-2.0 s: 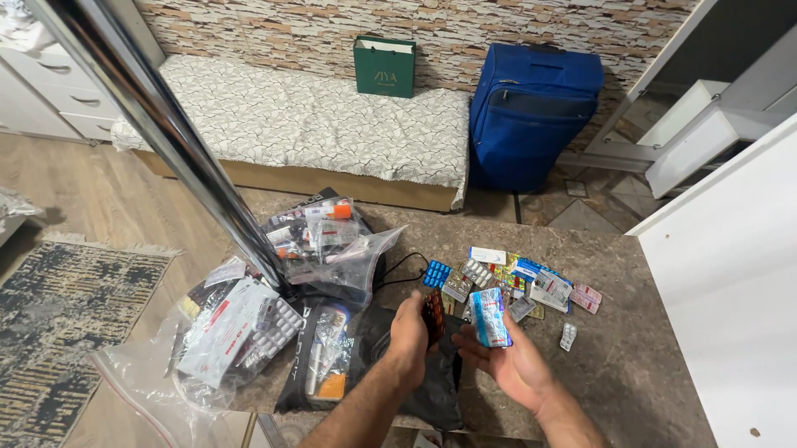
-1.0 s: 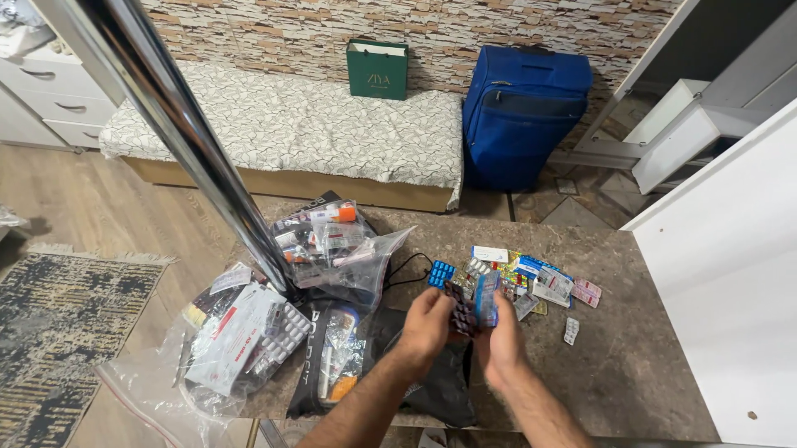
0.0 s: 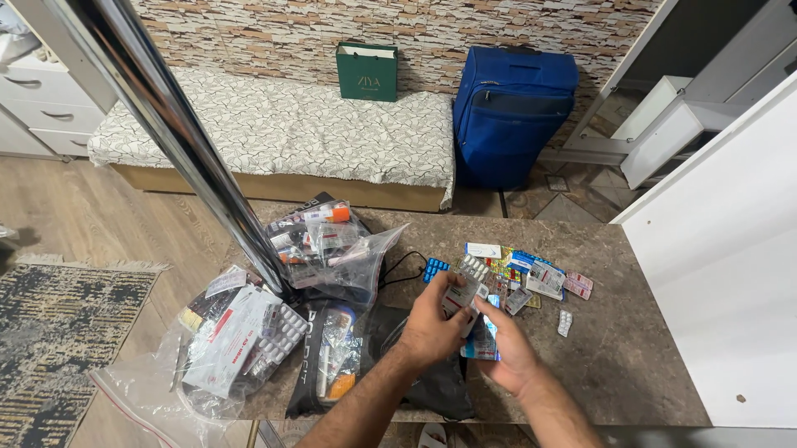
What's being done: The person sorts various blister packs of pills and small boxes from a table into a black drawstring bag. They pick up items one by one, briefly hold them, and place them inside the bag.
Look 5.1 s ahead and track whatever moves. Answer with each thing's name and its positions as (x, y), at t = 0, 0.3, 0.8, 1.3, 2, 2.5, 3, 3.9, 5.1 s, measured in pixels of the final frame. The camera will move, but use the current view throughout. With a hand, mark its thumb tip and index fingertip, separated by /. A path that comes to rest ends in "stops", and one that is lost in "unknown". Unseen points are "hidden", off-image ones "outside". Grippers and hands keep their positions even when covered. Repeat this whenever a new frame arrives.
silver blister pack of dark red pills: (466, 301) (478, 301) (483, 304) (493, 303) (504, 299) (506, 300) (496, 375) (472, 361) hidden
large blue blister pack: (483, 333) (508, 332) (522, 345) (528, 346) (535, 345) (543, 338) (523, 372) (499, 375) (481, 334)
black drawstring bag: (379, 361) (379, 361) (379, 361) (379, 361) (379, 361) (379, 361) (379, 361) (393, 351) (381, 353)
left hand: (472, 314)/(461, 288) (472, 312)/(463, 298) (468, 294)/(460, 290) (478, 300)/(474, 293) (480, 300)/(479, 304) (479, 305)/(481, 310) (487, 369)/(458, 346) (454, 356)/(445, 349) (479, 359)/(469, 358)
right hand: (479, 300)/(465, 302) (502, 303)/(483, 303) (511, 320)/(494, 314) (515, 317)/(500, 320) (526, 312)/(508, 308) (532, 305)/(517, 302) (514, 373)/(510, 371) (481, 357)/(476, 360) (486, 322)/(477, 321)

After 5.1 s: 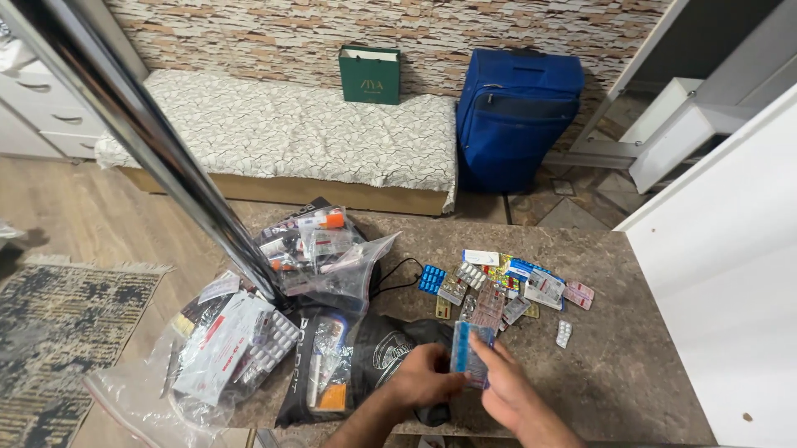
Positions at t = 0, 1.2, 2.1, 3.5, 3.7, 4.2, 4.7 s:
large blue blister pack: (471, 351) (439, 328) (444, 336) (482, 351) (497, 374) hidden hidden
small silver blister pack: hidden hidden (492, 335) (528, 360) (532, 376) (513, 364) (493, 351)
left hand: (467, 378)/(457, 376) (432, 327)/(436, 323) (438, 332)/(434, 324) (455, 340)/(449, 354) (457, 364)/(431, 350) (454, 371)/(436, 368) (459, 358)/(439, 363)
right hand: (476, 338)/(468, 336) (460, 354)/(454, 352) (479, 337)/(476, 317) (500, 360)/(501, 359) (512, 379)/(514, 380) (437, 369)/(432, 369) (490, 353)/(483, 352)

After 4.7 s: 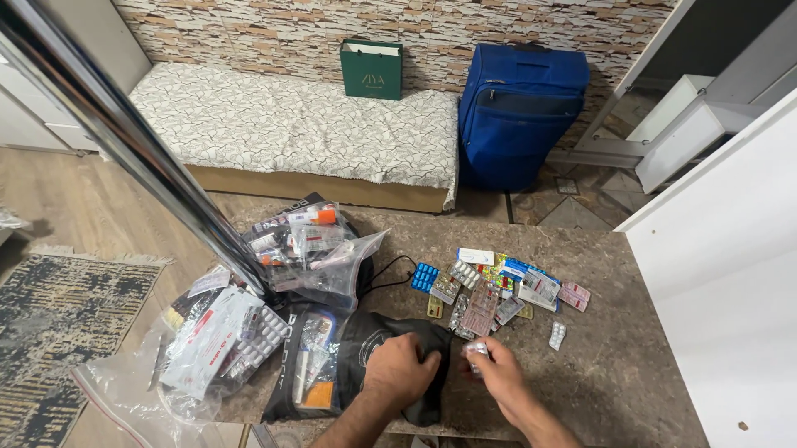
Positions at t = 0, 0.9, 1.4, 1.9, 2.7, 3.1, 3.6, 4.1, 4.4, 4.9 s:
small silver blister pack: (476, 352) (448, 344) (439, 356) (432, 361) hidden hidden hidden hidden hidden hidden
small square blister pack with red print: hidden hidden hidden hidden hidden (465, 364) (454, 352) (454, 345) (451, 343) (475, 361)
left hand: (435, 358)/(416, 363) (433, 339)/(437, 344) (424, 353)/(421, 338) (422, 353)/(419, 355) (394, 357)/(400, 363) (388, 360)/(393, 369) (452, 366)/(452, 372) (443, 358)/(449, 355) (440, 356)/(449, 353) (427, 365)/(419, 345)
right hand: (472, 354)/(466, 352) (454, 356)/(453, 347) (452, 367)/(448, 351) (441, 359)/(438, 348) (428, 373)/(420, 367) (465, 371)/(465, 366) (466, 369)/(461, 350) (470, 354)/(477, 335) (468, 352)/(474, 332) (487, 361)/(483, 357)

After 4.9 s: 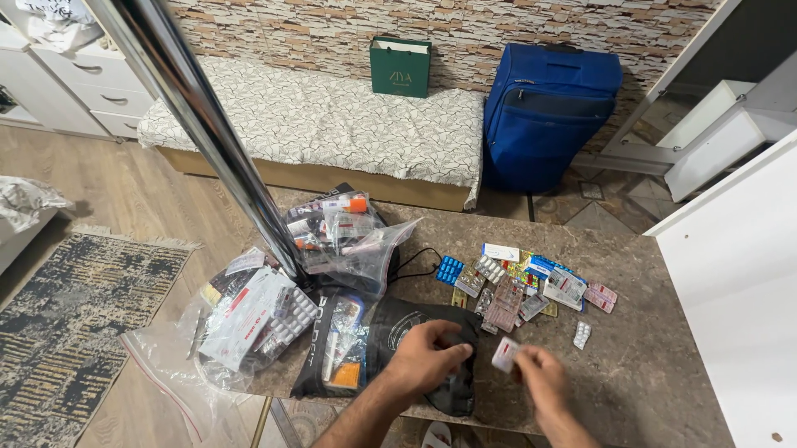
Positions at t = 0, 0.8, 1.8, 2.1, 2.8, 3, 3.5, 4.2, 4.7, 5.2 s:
small blister strip of white tablets: (582, 335) (582, 335) (544, 327) (514, 309) (467, 310) (461, 312) (458, 317) (445, 325) (440, 331) (441, 338)
left hand: (468, 350)/(458, 332) (476, 336)/(467, 331) (506, 315)/(495, 315) (506, 316)/(500, 313) (452, 297)/(451, 317) (446, 306)/(447, 315) (439, 321)/(434, 337) (425, 316)/(432, 330) (427, 327)/(430, 316) (433, 341)/(434, 320)
right hand: (518, 355)/(514, 351) (550, 346)/(564, 329) (549, 323)/(548, 316) (524, 310)/(520, 303) (489, 326)/(485, 311) (490, 326)/(486, 310) (500, 328)/(495, 309) (484, 339)/(488, 328) (482, 349)/(481, 335) (472, 348)/(470, 333)

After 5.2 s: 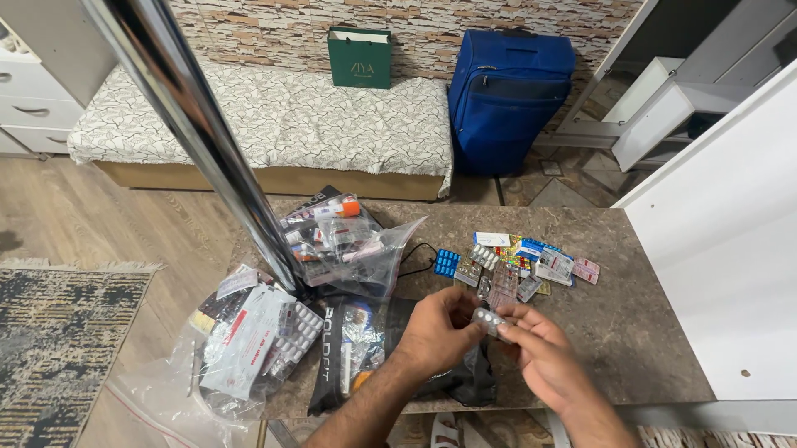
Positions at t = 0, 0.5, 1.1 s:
black drawstring bag: (401, 355) (401, 348) (427, 339)
left hand: (484, 326)/(477, 306) (471, 329)/(451, 307) (466, 325)/(443, 310)
right hand: (508, 327)/(502, 314) (482, 360)/(472, 355) (501, 310)/(502, 304)

